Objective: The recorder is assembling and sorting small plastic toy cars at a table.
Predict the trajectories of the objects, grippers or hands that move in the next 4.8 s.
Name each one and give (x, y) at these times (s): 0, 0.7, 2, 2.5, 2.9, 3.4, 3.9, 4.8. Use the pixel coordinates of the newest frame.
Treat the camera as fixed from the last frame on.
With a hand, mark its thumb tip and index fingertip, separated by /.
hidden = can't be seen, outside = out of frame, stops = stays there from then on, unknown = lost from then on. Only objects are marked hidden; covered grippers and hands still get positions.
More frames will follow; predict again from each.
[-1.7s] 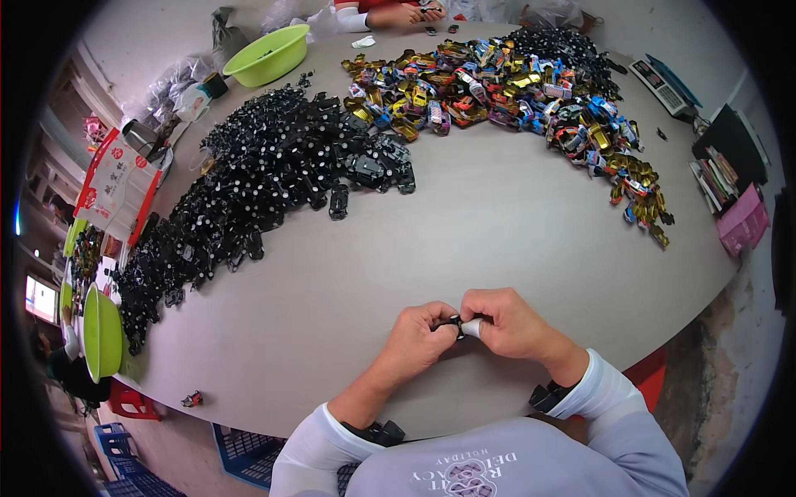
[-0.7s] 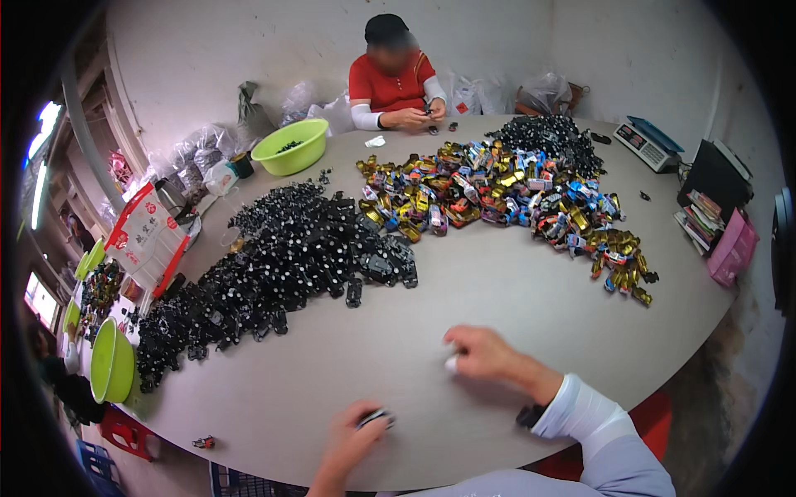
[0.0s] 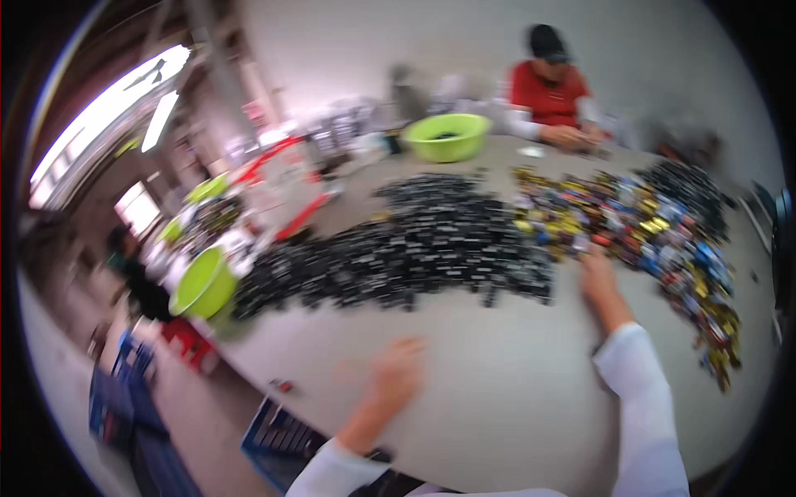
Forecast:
black wheeled toy car chassis: hidden (518, 331) (547, 397) (530, 379) (523, 383) (534, 376) (547, 374) (545, 380)
shiny multicolored toy car shell: hidden hidden (575, 369) (555, 374) (555, 375) (575, 377) (567, 386) (575, 382)
spare dark toy car part: hidden hidden (582, 423) (580, 422) (585, 424) (584, 416) (578, 420) (588, 386)
left hand: (414, 361)/(421, 346) (511, 328)/(514, 320) (553, 374)/(555, 374) (536, 360)/(541, 350) (538, 365)/(535, 357) (535, 367)/(541, 353) (547, 386)/(550, 358) (542, 381)/(552, 358)
right hand: (587, 266)/(581, 257) (598, 310)/(596, 307) (570, 369)/(575, 358) (548, 396)/(556, 361) (561, 403)/(568, 368) (572, 383)/(574, 369) (564, 391)/(564, 373) (573, 393)/(581, 368)

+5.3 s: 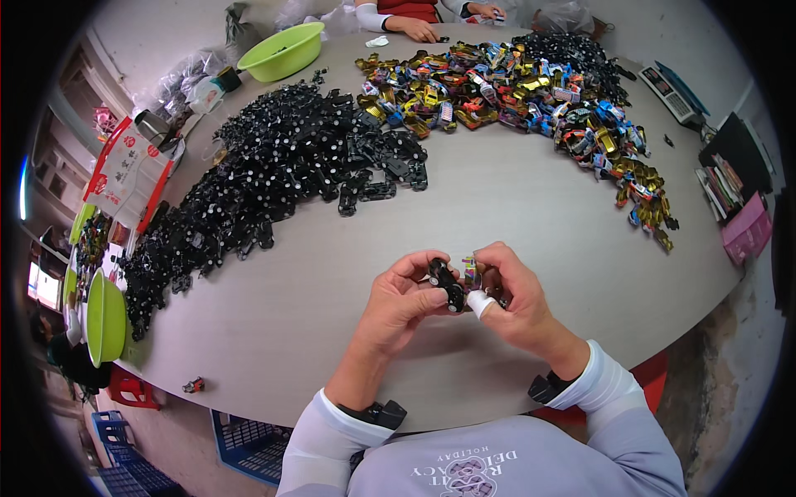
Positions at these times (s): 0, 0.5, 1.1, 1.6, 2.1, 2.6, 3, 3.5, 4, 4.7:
black wheeled toy car chassis: (446, 285) (456, 290) (459, 302) (464, 347) (457, 326) (454, 322) (444, 300) (457, 320) (447, 326) hidden
shiny multicolored toy car shell: (471, 276) (465, 286) (465, 297) (468, 347) (457, 324) (454, 322) (444, 300) (457, 320) (447, 326) hidden
spare dark toy car part: (495, 286) (494, 302) (500, 293) (511, 320) hidden hidden hidden (514, 327) (503, 305) (492, 282)
silver key: hidden hidden hidden hidden (485, 328) (475, 321) (467, 315) (479, 313) hidden hidden
left hand: (445, 293)/(445, 256) (458, 309)/(459, 266) (467, 317)/(472, 274) (469, 333)/(479, 326) (472, 341)/(467, 318) (466, 336)/(462, 322) (450, 299)/(446, 276) (459, 316)/(466, 306) (457, 333)/(459, 327) (236, 436)/(225, 429)
right hand: (476, 296)/(475, 266) (477, 305)/(464, 276) (482, 297)/(476, 287) (494, 327)/(491, 321) (497, 329)/(488, 325) (485, 322)/(477, 323) (477, 320)/(470, 317) (489, 314)/(485, 313) (474, 324)/(474, 326) (496, 287)/(493, 276)

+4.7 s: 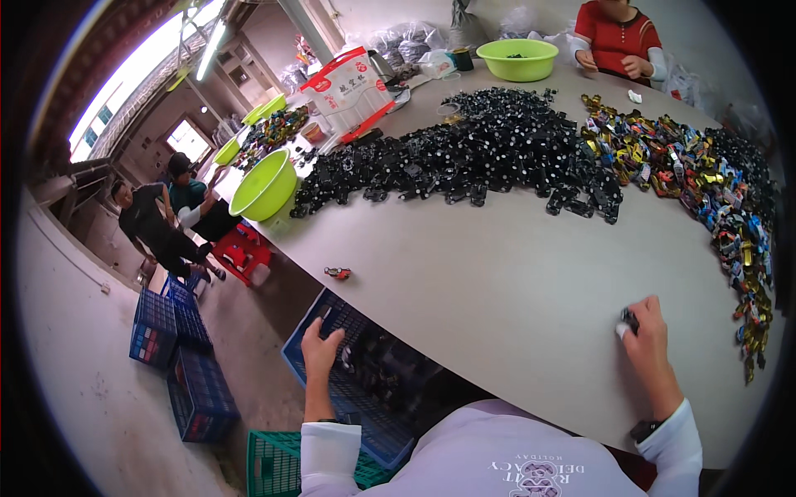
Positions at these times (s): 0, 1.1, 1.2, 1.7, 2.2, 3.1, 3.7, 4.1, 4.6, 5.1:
spare dark toy car part: (629, 319) (633, 251) stops
silver key: hidden hidden (586, 253) (535, 302) hidden hidden hidden hidden (484, 229) (484, 229)
left hand: (337, 331)/(331, 321) (384, 361)/(379, 351) (400, 365)/(394, 354) (417, 388)/(416, 381) (261, 385)/(262, 365) (157, 295)/(155, 271) (336, 233)/(344, 230) (318, 145)/(323, 142) (299, 69)/(304, 66) (342, 73)/(348, 70)
right hand: (629, 326)/(633, 314) (622, 246)/(617, 234) (596, 255)/(589, 249) (544, 307)/(534, 300) (517, 323)/(509, 322) (535, 312)/(520, 299) (537, 340)/(537, 320) (502, 268)/(496, 264) (395, 214)/(399, 203) (290, 210)/(286, 200)

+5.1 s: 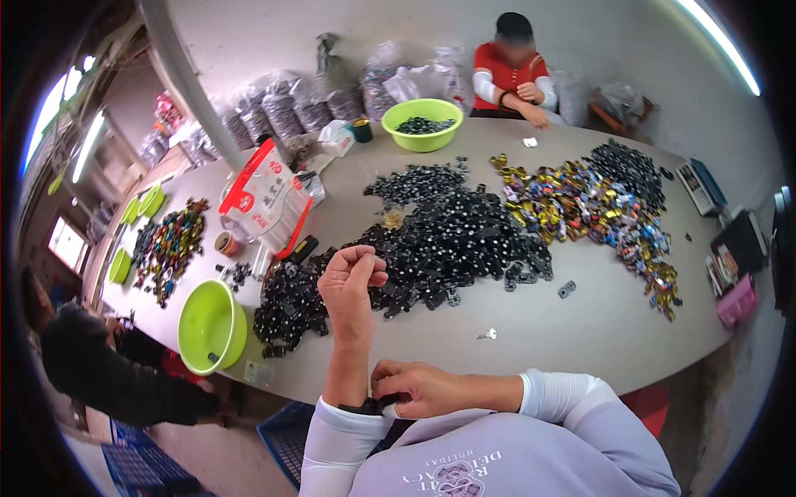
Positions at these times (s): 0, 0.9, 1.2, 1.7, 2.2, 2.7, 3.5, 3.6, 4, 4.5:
left hand: (366, 253)/(371, 248) (398, 288)/(402, 284) (432, 296)/(437, 293) (455, 286)/(459, 283) (475, 298)/(478, 295) (472, 299)/(474, 298) (478, 294)/(479, 294) (482, 297)/(483, 295) (468, 283)/(469, 282) (445, 251)/(449, 244)
right hand: (397, 406)/(378, 398) (391, 422)/(360, 413) (405, 431)/(376, 417) (432, 426)/(407, 408) (450, 416)/(419, 405) (440, 409)/(420, 397) (436, 418)/(424, 399) (439, 422)/(425, 402) (441, 413)/(424, 389) (424, 413)/(414, 389)

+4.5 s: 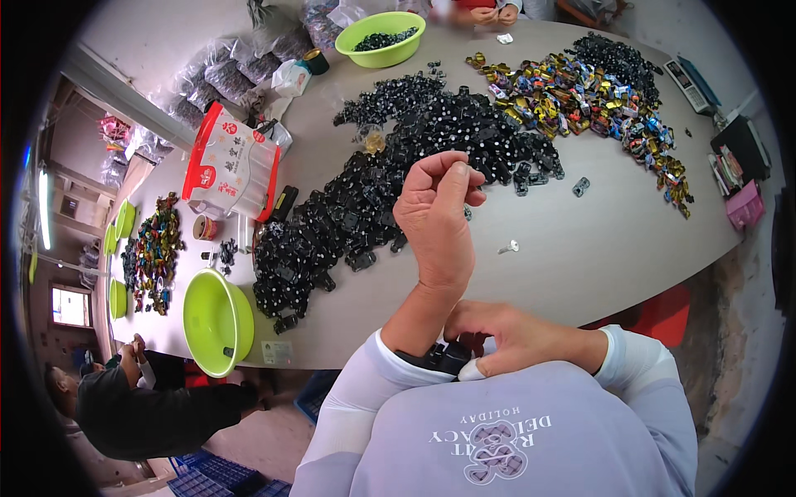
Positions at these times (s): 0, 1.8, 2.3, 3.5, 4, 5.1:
long black battery case: (285, 203) (285, 203) (285, 203) (285, 203) (285, 203) (306, 235)
left hand: (457, 166)/(459, 156) (382, 135)/(384, 137) (376, 143)/(379, 142) (360, 161)/(360, 154) (297, 237)/(299, 234) (307, 248)/(318, 234)
right hand: (472, 371)/(453, 344) (453, 276)/(449, 261) (453, 265)/(442, 255) (515, 266)/(512, 248) (466, 238)/(462, 231) (371, 195)/(370, 195)

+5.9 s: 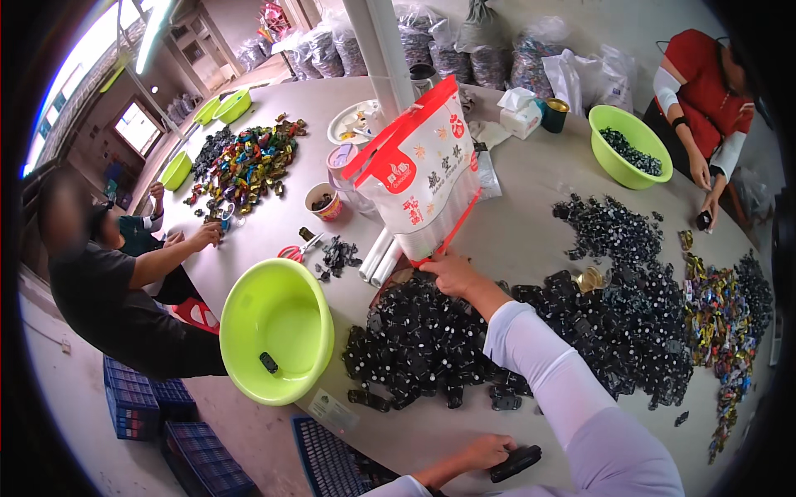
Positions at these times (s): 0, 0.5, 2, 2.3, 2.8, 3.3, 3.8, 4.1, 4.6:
small black case cap: (491, 274) (492, 269) (603, 471) stops
left hand: (506, 453)/(514, 446) (503, 457)/(511, 450) (698, 439)/(706, 426) (694, 436)/(702, 425) (694, 427)/(702, 416) (709, 436)/(714, 424) (682, 408)/(687, 400) (675, 404)/(677, 396) (672, 409)/(674, 401)
right hand: (438, 279)/(425, 274) (500, 283)/(498, 278) outside outside outside outside outside outside outside

